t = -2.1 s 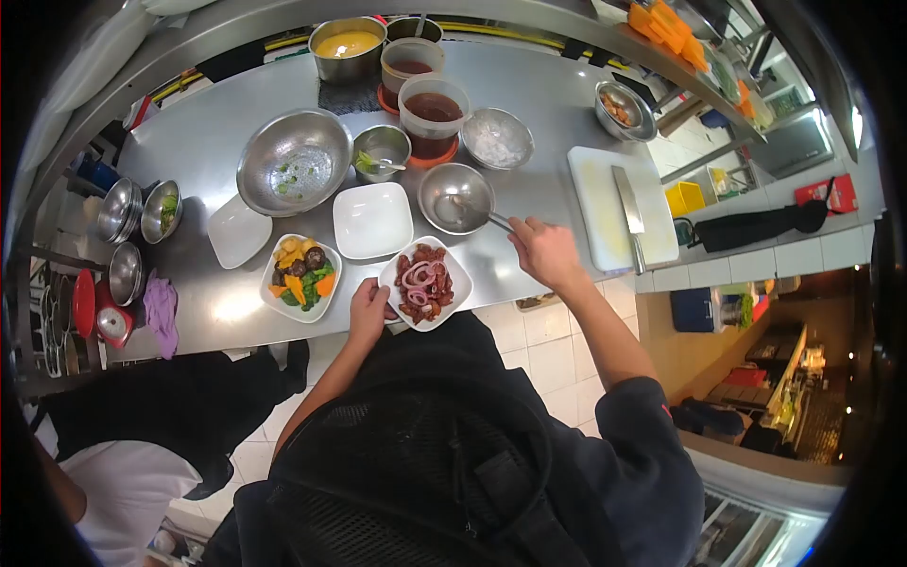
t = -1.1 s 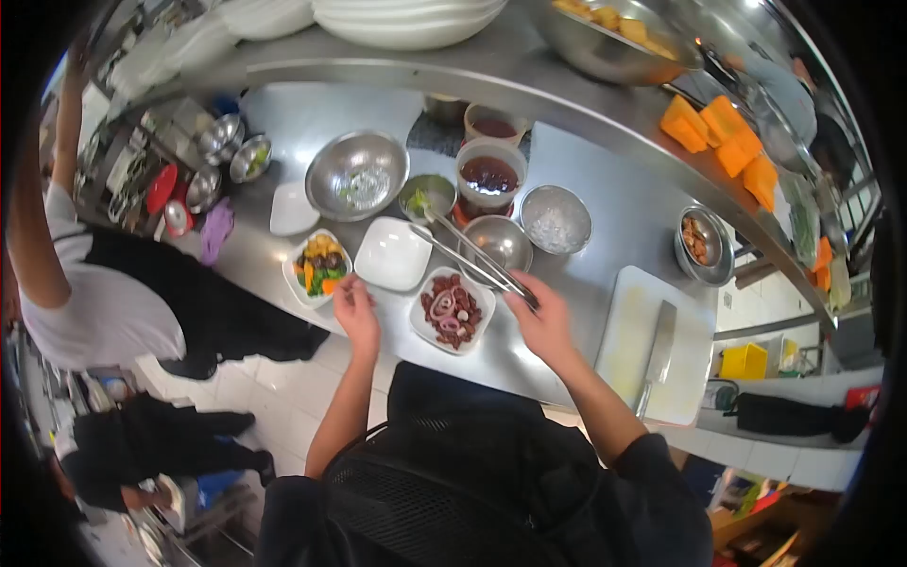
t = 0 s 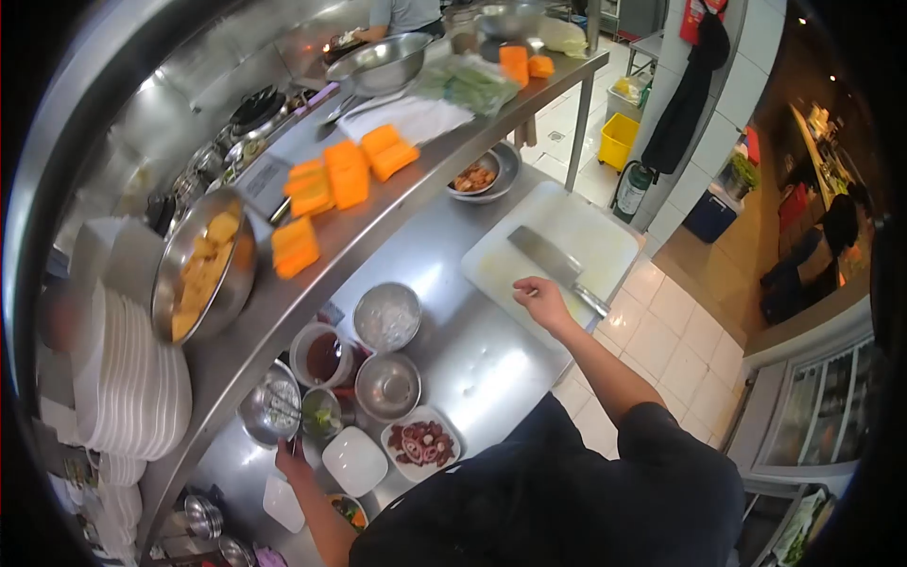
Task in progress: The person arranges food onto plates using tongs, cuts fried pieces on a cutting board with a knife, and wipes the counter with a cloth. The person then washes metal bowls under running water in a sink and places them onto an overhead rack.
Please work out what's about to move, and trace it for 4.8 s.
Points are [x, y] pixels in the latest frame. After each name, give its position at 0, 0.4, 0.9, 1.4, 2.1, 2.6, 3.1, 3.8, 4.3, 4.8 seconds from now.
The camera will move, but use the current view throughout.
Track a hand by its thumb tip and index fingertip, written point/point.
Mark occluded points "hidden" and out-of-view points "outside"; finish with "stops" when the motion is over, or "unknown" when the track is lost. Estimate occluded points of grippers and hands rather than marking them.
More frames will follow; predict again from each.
small steel bowl: [475, 173] [479, 183] [481, 193] [492, 214] [504, 296] [486, 299] [492, 288] [512, 276] [505, 278] [525, 270]
steel cleaver: [556, 264] [556, 264] [556, 264] [553, 261] [550, 258] [559, 234] [558, 264] [558, 249] [561, 261] [557, 261]
bunch of fried chicken pieces: [472, 177] [478, 181] [484, 199] [490, 219] [501, 300] [481, 304] [484, 294] [505, 285] [499, 287] [525, 278]
left hand: [278, 434]/[284, 430] [292, 474]/[293, 472] [349, 533]/[347, 532] [500, 280]/[490, 281] [502, 326]/[502, 331] [485, 331]/[484, 335] [482, 319]/[480, 329] [486, 285]/[478, 301] [475, 297]/[470, 305] [500, 280]/[489, 281]
right hand: [520, 287]/[519, 280] [498, 161]/[500, 151] [490, 145]/[488, 140] [519, 230]/[519, 227] [582, 295]/[572, 273] [598, 263]/[590, 246] [589, 279]/[584, 269] [594, 269]/[591, 258] [589, 277]/[588, 269] [585, 283]/[579, 267]

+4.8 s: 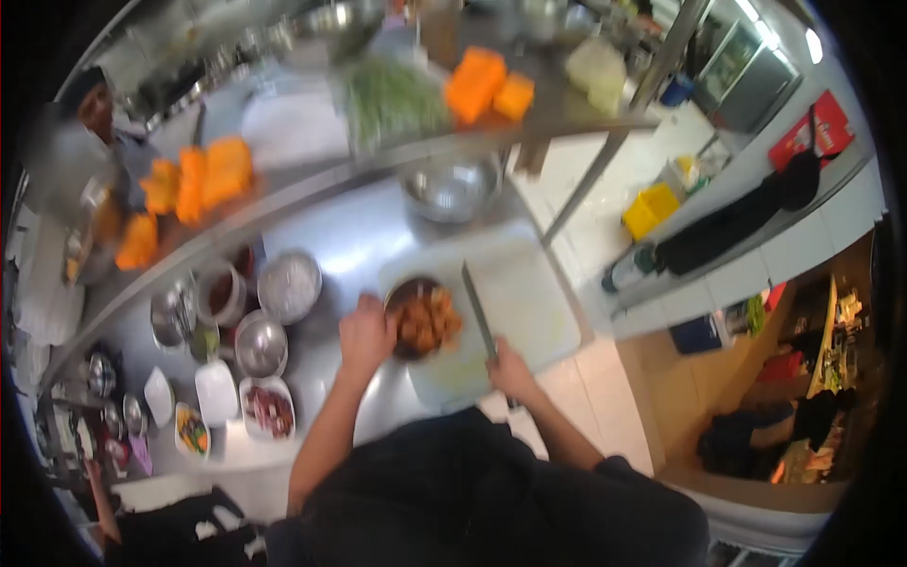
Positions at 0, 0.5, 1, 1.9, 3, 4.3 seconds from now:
small steel bowl: [418, 318] [346, 314] [343, 327] stops
steel cleaver: [480, 315] [482, 319] [503, 318] [514, 330] [486, 344] [511, 285]
bunch of fried chicken pieces: [427, 319] [436, 315] [450, 311] [441, 303] stops
fried chicken chunk: hidden [431, 341] [431, 341] [431, 341] [437, 356] [431, 369]
left hand: [389, 313]/[379, 307] [335, 336]/[337, 348] [448, 312]/[456, 302] [424, 353]/[422, 342] [434, 371]/[437, 361] [413, 377]/[409, 369]
right hand: [489, 357]/[495, 336] [495, 357]/[502, 341] [515, 358]/[520, 341] [524, 368]/[529, 349] [500, 394]/[503, 370] [528, 331]/[531, 311]

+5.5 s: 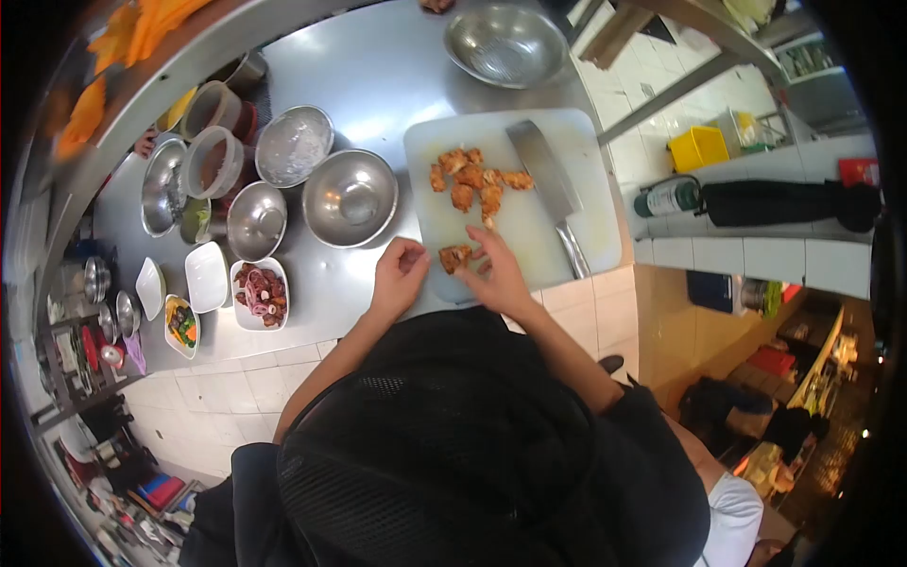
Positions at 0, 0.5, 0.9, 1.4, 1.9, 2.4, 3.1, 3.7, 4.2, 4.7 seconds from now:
small steel bowl: [350, 198] [361, 191] [375, 104] [413, 77] stops
steel cleaver: [548, 184] [548, 184] [548, 184] [548, 184] [548, 184] [549, 182] [502, 253] [497, 276] [484, 247] [561, 227]
fried chicken chunk: [455, 258] [381, 192] [391, 123] [412, 48] stops
fried chicken chunk: hidden hidden hidden hidden [454, 201] [460, 204] [482, 250] [477, 255] [469, 251] [478, 236]
left hand: [427, 252]/[422, 249] [351, 222]/[345, 236] [357, 132]/[349, 142] [445, 211]/[449, 150] [401, 202]/[369, 148] [458, 210]/[466, 189] [451, 246]/[459, 233] [468, 260]/[474, 253] [458, 265]/[463, 254] [477, 243]/[485, 205]
right hand: [460, 269]/[469, 226] [400, 204]/[413, 148] [516, 199]/[540, 177] [507, 232]/[535, 168] [572, 232]/[593, 201] [569, 255]/[581, 228] [520, 319]/[526, 298] [520, 345]/[528, 324] [506, 310]/[513, 290] [556, 277]/[565, 261]

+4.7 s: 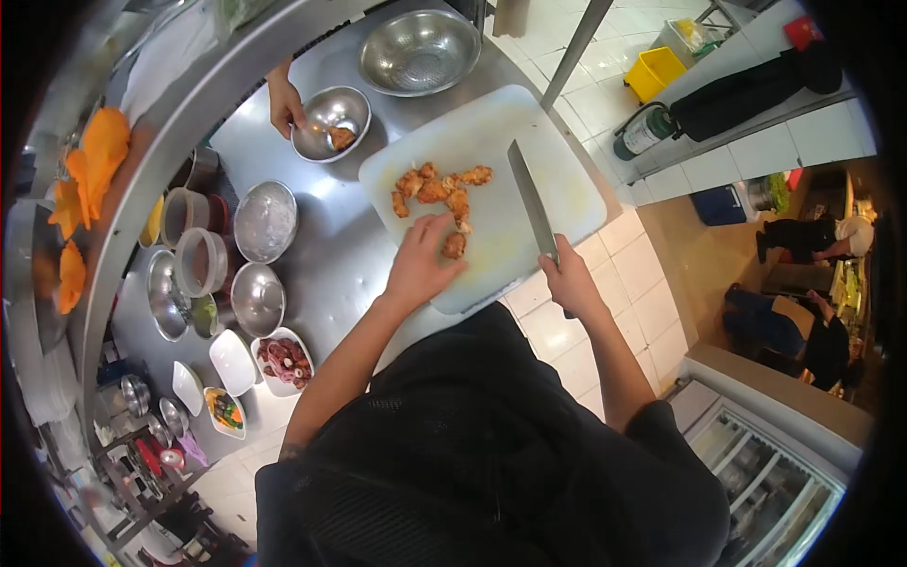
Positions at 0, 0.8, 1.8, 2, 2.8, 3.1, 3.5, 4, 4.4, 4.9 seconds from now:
steel cleaver: [534, 206] [468, 220] [444, 218] [443, 210] [564, 195] [558, 188] [560, 189] [472, 244] [459, 231] [502, 218]
fried chicken chunk: [453, 245] [353, 119] hidden hidden hidden hidden hidden hidden hidden hidden
small fried chicken piece: [429, 190] [431, 184] [423, 198] [422, 198] [389, 159] [352, 117] hidden hidden hidden hidden
long fried chicken piece: [459, 207] [459, 207] [459, 207] [459, 207] [459, 207] [459, 207] [465, 199] [455, 231] stops
left hand: [454, 252]/[448, 214] [418, 186]/[420, 177] [424, 207]/[422, 194] [423, 201]/[420, 191] [390, 165]/[378, 126] [341, 115]/[322, 81] [463, 243]/[475, 228] [444, 243]/[443, 223] [448, 244]/[447, 233] [453, 233]/[445, 218]
right hand: [543, 256]/[548, 238] [492, 281]/[498, 254] [463, 274]/[473, 259] [462, 268]/[473, 253] [566, 246]/[577, 232] [562, 239]/[574, 223] [562, 239]/[573, 224] [508, 306]/[512, 285] [490, 283]/[494, 265] [526, 277]/[527, 260]

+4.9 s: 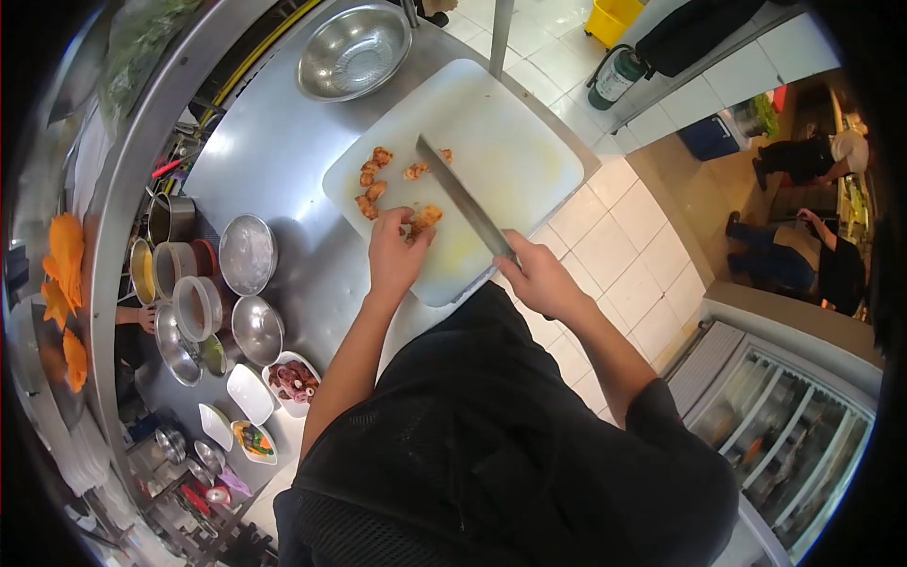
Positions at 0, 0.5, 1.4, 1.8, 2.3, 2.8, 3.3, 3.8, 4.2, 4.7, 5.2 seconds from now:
steel cleaver: [465, 200] [463, 223] [469, 224] [473, 221] [509, 165] [473, 151] stops
long fried chicken piece: [422, 220] [418, 223] [419, 222] [421, 220] [420, 221] [396, 256] [378, 263] [379, 270] [384, 266] [396, 258] [278, 176]
left hand: [421, 225]/[410, 212] [413, 230]/[398, 215] [412, 230]/[394, 212] [407, 227]/[390, 209] [422, 237]/[404, 208] [392, 276]/[364, 239] [348, 281]/[337, 246] [348, 289]/[338, 244] [355, 286]/[346, 247] [377, 268]/[377, 251] [264, 180]/[248, 167]
right hand: [502, 257]/[500, 238] [503, 267]/[504, 259] [503, 268]/[502, 266] [504, 267]/[497, 252] [521, 225]/[521, 207] [402, 253]/[392, 235] [386, 259]/[367, 242] [387, 277]/[368, 248] [391, 272]/[378, 243] [406, 253]/[400, 234] [408, 237]/[403, 222]

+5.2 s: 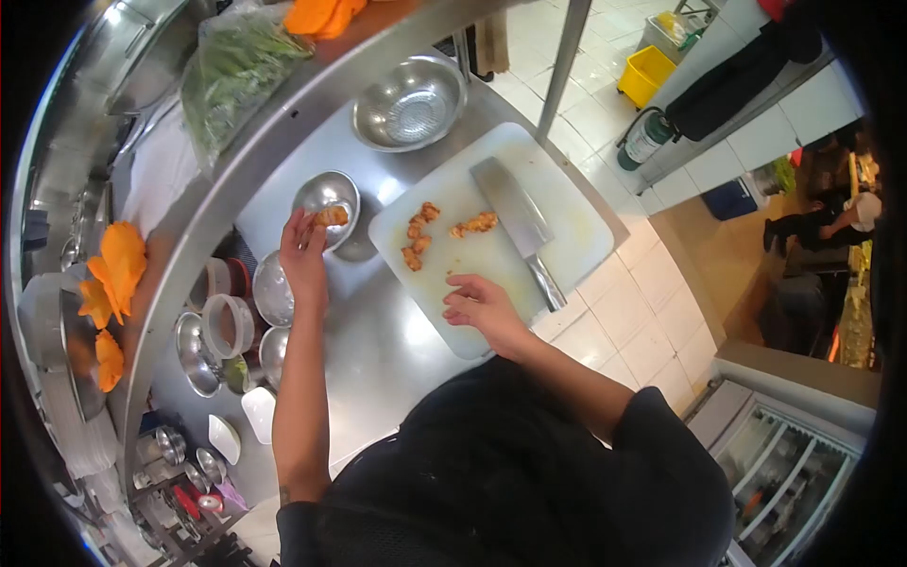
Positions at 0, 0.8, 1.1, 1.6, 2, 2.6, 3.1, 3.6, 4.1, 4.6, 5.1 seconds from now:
steel cleaver: [516, 217] [516, 217] [516, 217] [516, 217] [516, 217] [515, 210] [534, 219] [531, 221] [538, 228] [494, 284] [408, 241]
bunch of fried chicken pieces: [434, 232] [434, 232] [434, 232] [434, 232] [434, 232] [442, 224] [450, 229] [437, 244] [433, 249] [449, 248] [339, 202]
long fried chicken piece: [330, 217] [302, 190] [256, 155] [272, 147] [269, 138] hidden hidden hidden hidden hidden hidden
left hand: [320, 222]/[303, 205] [294, 185]/[284, 181] [246, 148]/[243, 145] [264, 145]/[255, 143] [264, 136]/[258, 135] [473, 242]/[476, 216] [449, 248]/[451, 220] [471, 280]/[470, 271] [438, 284]/[409, 227] [460, 287]/[450, 225] [359, 227]/[325, 183]
right hand: [453, 296]/[448, 280] [454, 299]/[449, 290] [464, 304]/[457, 294] [507, 243]/[504, 234] [490, 258]/[486, 251] [540, 273]/[544, 241] [551, 279]/[555, 258] [544, 273]/[548, 253] [547, 273]/[550, 261] [512, 326]/[511, 322] [436, 295]/[438, 296]

